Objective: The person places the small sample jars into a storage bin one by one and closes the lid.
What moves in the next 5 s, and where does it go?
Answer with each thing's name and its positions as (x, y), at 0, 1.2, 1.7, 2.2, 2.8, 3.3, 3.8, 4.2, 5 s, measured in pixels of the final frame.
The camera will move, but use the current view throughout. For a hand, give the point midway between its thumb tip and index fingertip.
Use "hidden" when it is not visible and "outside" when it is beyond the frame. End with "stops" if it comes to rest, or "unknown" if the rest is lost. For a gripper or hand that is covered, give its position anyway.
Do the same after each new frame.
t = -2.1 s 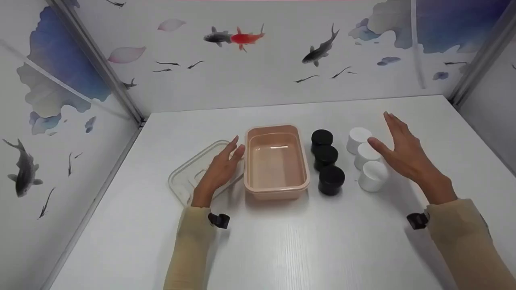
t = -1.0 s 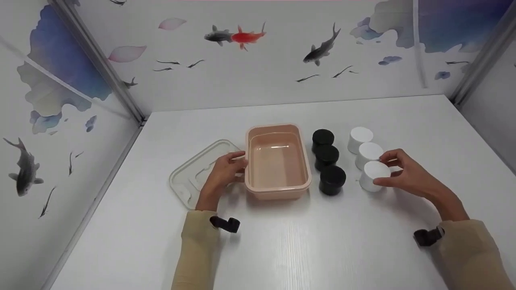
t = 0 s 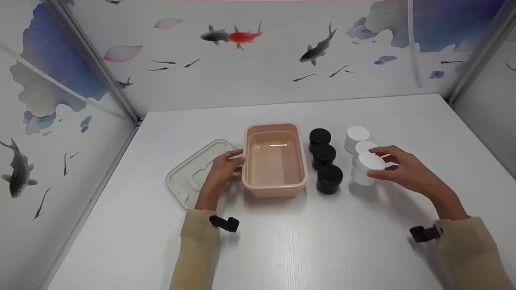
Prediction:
white sample jar: (368, 168) (315, 136) (287, 128) (269, 129) (264, 130) (262, 137) (264, 144) stops
right hand: (373, 163) (315, 132) (288, 126) (270, 127) (268, 128) (265, 135) (265, 143) (265, 143) (271, 128)

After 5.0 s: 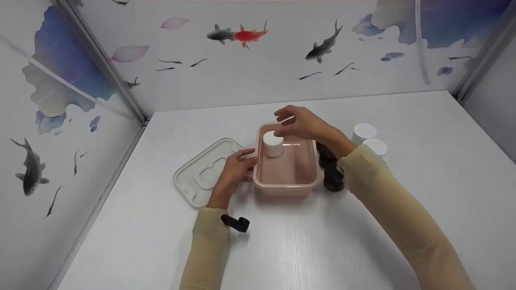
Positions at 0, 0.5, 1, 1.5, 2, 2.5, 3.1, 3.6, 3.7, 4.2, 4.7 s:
white sample jar: (375, 149) (375, 149) (375, 149) (375, 149) (375, 149) (374, 151) (371, 152) (367, 142) (365, 140) (358, 126) (327, 128)
right hand: (278, 125) (307, 122) (348, 132) (378, 130) (378, 142) (377, 148) (372, 147) (368, 138) (366, 135) (360, 123) (330, 124)

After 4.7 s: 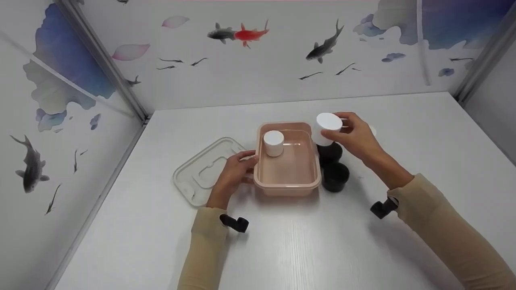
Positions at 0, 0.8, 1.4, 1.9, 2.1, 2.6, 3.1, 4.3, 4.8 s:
white sample jar: (327, 129) (294, 140) (281, 150) (275, 158) stops
white sample jar: (371, 132) (371, 132) (371, 132) (371, 132) (371, 132) (371, 132) (371, 132) (371, 132) (361, 138)
right hand: (330, 125) (296, 138) (282, 151) (280, 158) (278, 162) (281, 154) (307, 133) (364, 127) (362, 131)

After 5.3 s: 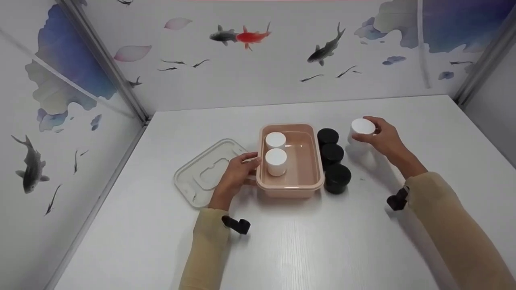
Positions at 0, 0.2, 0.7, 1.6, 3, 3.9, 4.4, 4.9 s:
white sample jar: (361, 132) (360, 127) (352, 122) (305, 152) (281, 175) (276, 176) stops
right hand: (360, 127) (360, 122) (351, 117) (304, 148) (286, 175) (285, 174) (308, 156) (331, 162)

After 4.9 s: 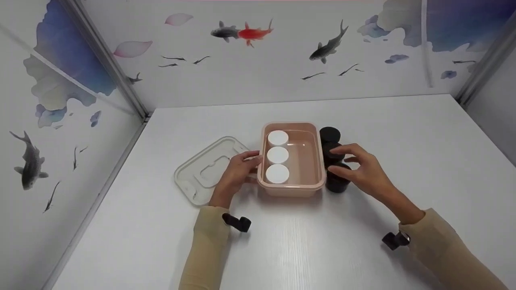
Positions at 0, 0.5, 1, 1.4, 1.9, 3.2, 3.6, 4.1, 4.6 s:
black sample jar: (338, 178) (338, 178) (338, 177) (341, 176) (343, 164) (308, 131) (300, 134) (298, 138) (297, 142)
right hand: (333, 161) (338, 165) (339, 174) (340, 172) (344, 158) (310, 129) (302, 131) (300, 136) (298, 140)

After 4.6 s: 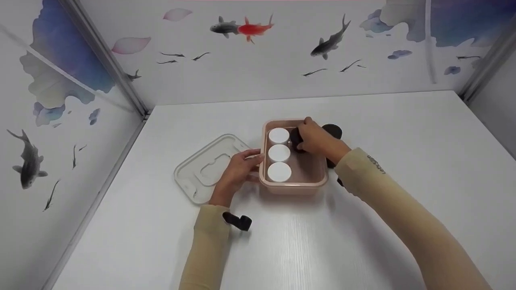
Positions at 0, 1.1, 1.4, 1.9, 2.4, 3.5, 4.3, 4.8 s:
black sample jar: (331, 163) (331, 163) (331, 163) (331, 163) (337, 155) (344, 143) (317, 142) (305, 148)
right hand: (300, 137) (327, 129) (335, 135) (337, 143) (339, 149) (342, 139) (319, 136) (303, 144)

